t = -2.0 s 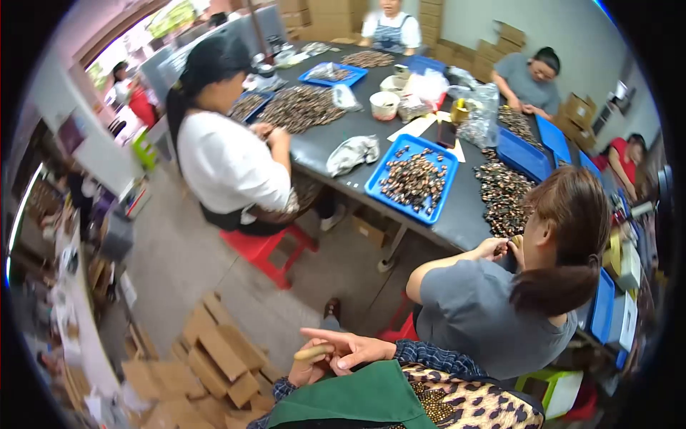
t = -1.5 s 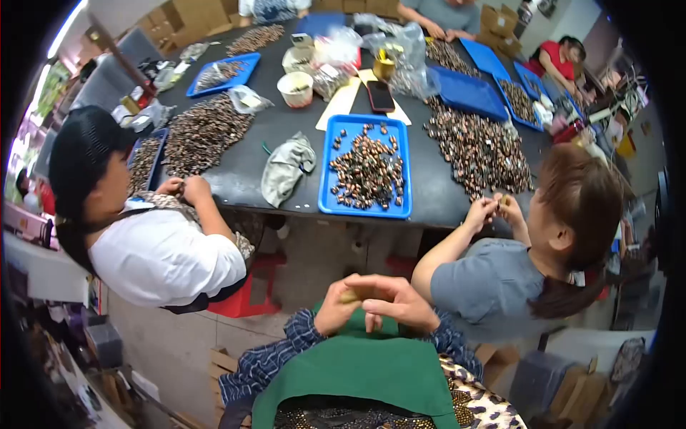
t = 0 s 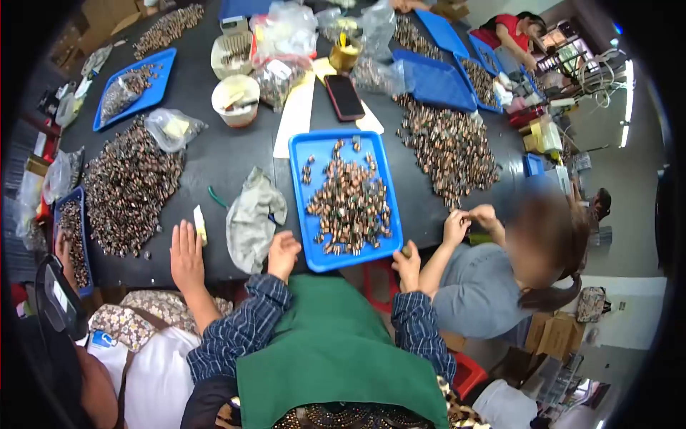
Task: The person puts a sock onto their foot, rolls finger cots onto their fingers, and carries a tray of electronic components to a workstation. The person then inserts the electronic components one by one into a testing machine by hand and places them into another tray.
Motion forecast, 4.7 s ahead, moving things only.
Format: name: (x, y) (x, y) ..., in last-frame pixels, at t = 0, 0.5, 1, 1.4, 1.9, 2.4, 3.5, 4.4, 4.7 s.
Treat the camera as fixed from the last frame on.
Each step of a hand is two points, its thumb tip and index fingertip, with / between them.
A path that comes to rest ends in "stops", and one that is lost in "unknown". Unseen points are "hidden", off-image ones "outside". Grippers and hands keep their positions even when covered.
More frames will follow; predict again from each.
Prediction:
blue tray of copper coil components: (346, 199) (337, 207) (334, 211) (333, 216) (329, 219) (347, 262) (470, 375) (544, 286) (551, 257)
left hand: (298, 245)/(291, 232) (292, 249)/(286, 245) (292, 214)/(289, 210) (289, 211)/(293, 212) (284, 211)/(290, 214) (296, 260)/(301, 259) (478, 364)/(474, 363) (551, 284)/(549, 283) (563, 259)/(560, 257)
right hand: (393, 252)/(407, 241) (381, 265)/(386, 258) (389, 248)/(374, 250) (388, 247)/(372, 251) (381, 256)/(370, 268) (399, 314)/(388, 325) (451, 408)/(443, 409) (551, 316)/(545, 319) (561, 283)/(556, 283)

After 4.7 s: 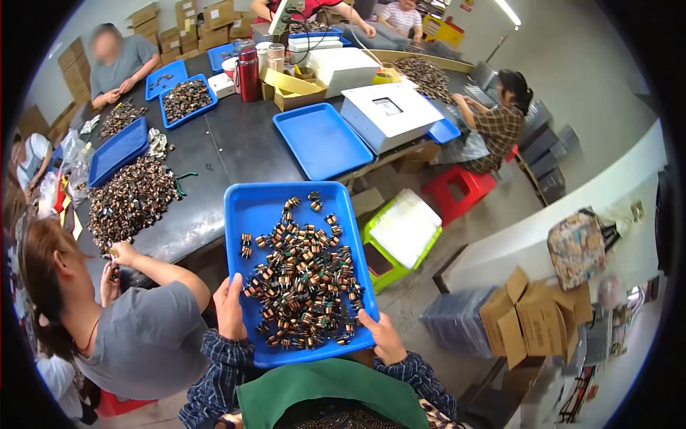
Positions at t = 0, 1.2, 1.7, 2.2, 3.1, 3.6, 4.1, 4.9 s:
blue tray of copper coil components: (299, 270) (373, 76) (366, 78) stops
left hand: (237, 275)/(248, 272) (258, 173)/(260, 176) (278, 173)/(279, 177) (288, 171)/(288, 175) (302, 199)/(302, 202) (325, 199)/(328, 203) (379, 200)/(376, 200) (392, 208)/(393, 209)
right hand: (363, 310)/(355, 312) (384, 84)/(381, 86) (367, 85)/(364, 89) (395, 99)/(394, 106) (379, 203)/(382, 210) (395, 174)/(397, 179) (424, 177)/(424, 177) (419, 197)/(417, 198)

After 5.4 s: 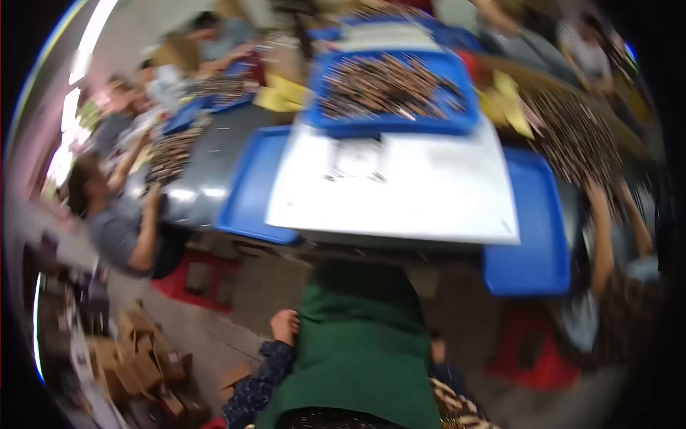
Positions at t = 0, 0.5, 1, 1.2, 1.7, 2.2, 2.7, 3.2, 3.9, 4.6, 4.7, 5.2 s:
small copper coil component: hidden hidden hidden hidden hidden hidden hidden hidden hidden (327, 112) (322, 102) (352, 153)
small copper coil component: hidden hidden hidden hidden hidden hidden hidden hidden (437, 107) (433, 96) (435, 94) (362, 119)
left hand: (287, 309)/(294, 313) (305, 316)/(316, 319) (298, 314)/(303, 319) (310, 316)/(312, 317) (298, 297)/(295, 287) (352, 108)/(352, 78) (349, 91)/(350, 77) (348, 99)/(346, 95) (317, 107)/(318, 97) (316, 110)/(315, 99) (315, 103)/(313, 93) (337, 145)/(341, 137)
right hand: (411, 320)/(413, 321) (369, 245)/(370, 246) (400, 279)/(398, 283) (419, 317)/(415, 318) (431, 318)/(431, 302) (433, 88)/(437, 65) (407, 87)/(402, 68) (409, 80)/(414, 62) (443, 105)/(443, 99) (434, 103)/(442, 96) (435, 98)/(442, 92) (362, 116)/(361, 116)

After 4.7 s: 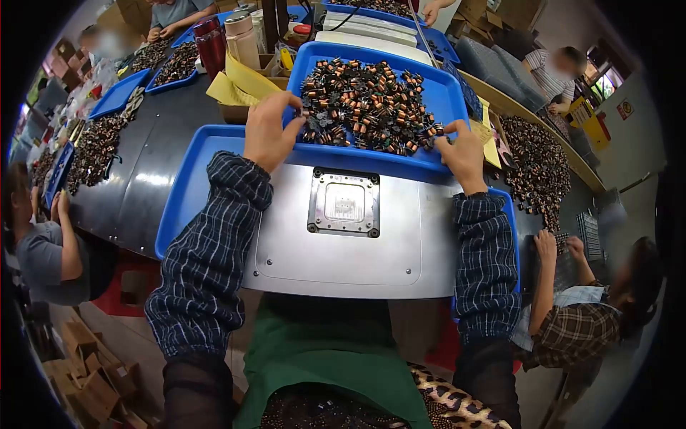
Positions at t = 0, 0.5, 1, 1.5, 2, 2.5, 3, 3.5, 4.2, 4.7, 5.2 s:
small copper coil component: (302, 113) (335, 186) (352, 202) (218, 190) (203, 213) stops
small copper coil component: (438, 132) (373, 167) (369, 169) (345, 199) (338, 203) hidden hidden hidden hidden hidden hidden
left hand: (301, 120)/(301, 106) (329, 188)/(335, 178) (345, 203)/(354, 196) (217, 191)/(213, 182) (265, 252)/(261, 245) (262, 252)/(259, 242) (271, 263)/(270, 243) (271, 266)/(269, 246) (271, 271)/(265, 251) (190, 225)/(202, 223) (244, 256)/(242, 250)
right hand: (439, 138)/(446, 131) (376, 165)/(369, 159) (370, 175)/(361, 161) (349, 201)/(344, 190) (345, 195)/(346, 194) (334, 202)/(332, 201) (333, 203)/(338, 203) (333, 201)/(337, 203) (346, 205)/(332, 188) (341, 193)/(332, 186) (336, 191)/(330, 185)

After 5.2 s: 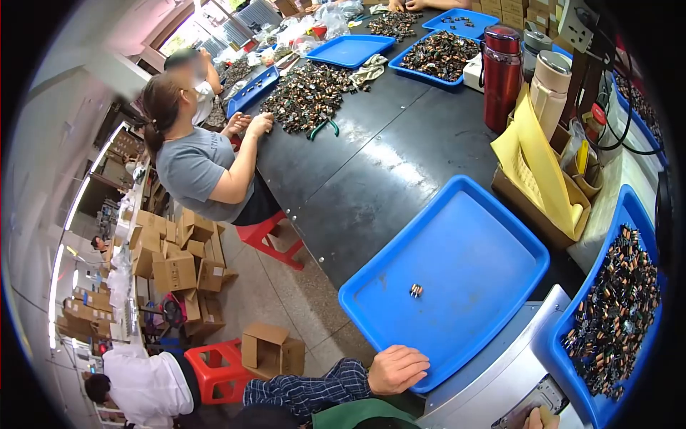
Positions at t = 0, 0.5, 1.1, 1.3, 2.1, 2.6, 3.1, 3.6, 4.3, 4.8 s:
small copper coil component: hidden hidden hidden hidden (554, 420) (529, 412) hidden hidden hidden hidden
small copper coil component: hidden hidden hidden hidden hidden hidden hidden outside outside (448, 365)
small copper coil component: hidden hidden hidden hidden hidden hidden hidden hidden (574, 424) (533, 417)
left hand: (424, 369)/(427, 363) (422, 367)/(420, 366) (556, 378)/(569, 361) (581, 340)/(604, 313) (577, 351)/(592, 323) (574, 355)/(583, 331) (573, 357)/(595, 349) (526, 419)/(536, 416) (531, 424)/(537, 422) (439, 324)/(447, 312)

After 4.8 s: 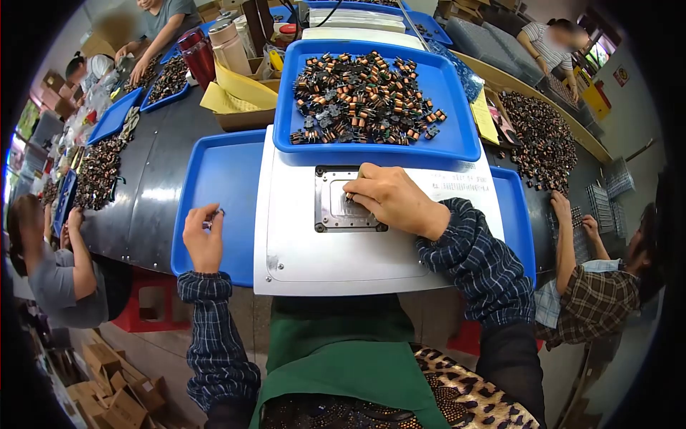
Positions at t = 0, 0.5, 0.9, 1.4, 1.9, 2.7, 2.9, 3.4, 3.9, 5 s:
small copper coil component: (215, 213) (213, 229) (211, 242) (208, 258) stops
small copper coil component: (348, 195) (365, 168) hidden hidden hidden hidden hidden hidden hidden hidden
small copper coil component: hidden hidden (293, 121) (333, 181) (358, 196) hidden hidden hidden hidden hidden
small copper coil component: hidden hidden (438, 115) (450, 102) (395, 125) (340, 201) (353, 181) hidden hidden hidden
small copper coil component: hidden hidden hidden hidden hidden hidden hidden (328, 114) (343, 214) (322, 172)
small copper coil component: hidden hidden hidden hidden hidden hidden hidden hidden (436, 121) (378, 158)
left hand: (218, 215)/(215, 203) (300, 131)/(298, 123) (294, 125)/(298, 113) (331, 190)/(334, 173) (352, 198)/(356, 189) (240, 179)/(234, 166) (302, 128)/(299, 112) (335, 121)/(333, 106) (313, 133)/(320, 123) (324, 183)/(329, 161)
right hand: (354, 196)/(349, 190) (373, 167)/(368, 162) (445, 110)/(445, 103) (458, 99)/(446, 96) (404, 133)/(394, 120) (347, 200)/(342, 196) (359, 180)/(355, 177) (442, 112)/(446, 110) (441, 119)/(444, 114) (382, 161)/(380, 150)

